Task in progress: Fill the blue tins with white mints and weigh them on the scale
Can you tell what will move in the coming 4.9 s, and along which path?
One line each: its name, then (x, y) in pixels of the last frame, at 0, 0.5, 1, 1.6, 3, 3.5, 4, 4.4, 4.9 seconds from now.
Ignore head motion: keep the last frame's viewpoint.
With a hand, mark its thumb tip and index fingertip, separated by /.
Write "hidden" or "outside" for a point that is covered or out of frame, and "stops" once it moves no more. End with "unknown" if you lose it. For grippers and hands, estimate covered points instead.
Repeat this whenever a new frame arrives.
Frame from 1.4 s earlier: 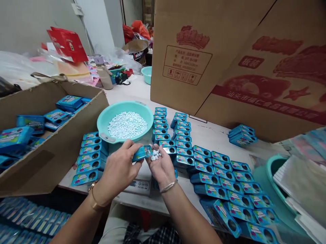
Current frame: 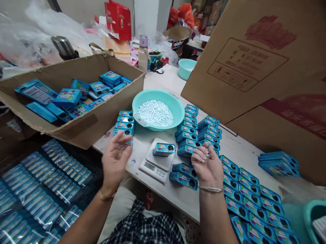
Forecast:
blue mint tin: (164, 149) (164, 149) (164, 149) (164, 149) (208, 218) (210, 190) stops
blue mint tin: (184, 180) (184, 180) (184, 180) (184, 180) (184, 180) (185, 179) (163, 171) (163, 149) (163, 149)
handful of white mints: (206, 155) (202, 155) hidden hidden hidden hidden hidden (209, 165) (192, 150)
left hand: (133, 147)/(126, 133) (120, 155)/(119, 145) (148, 157)/(148, 147) (145, 151)/(145, 143) (203, 220)/(216, 217) (183, 187)/(190, 175) (163, 175)/(164, 167) (152, 150)/(135, 128) (129, 169)/(115, 144)

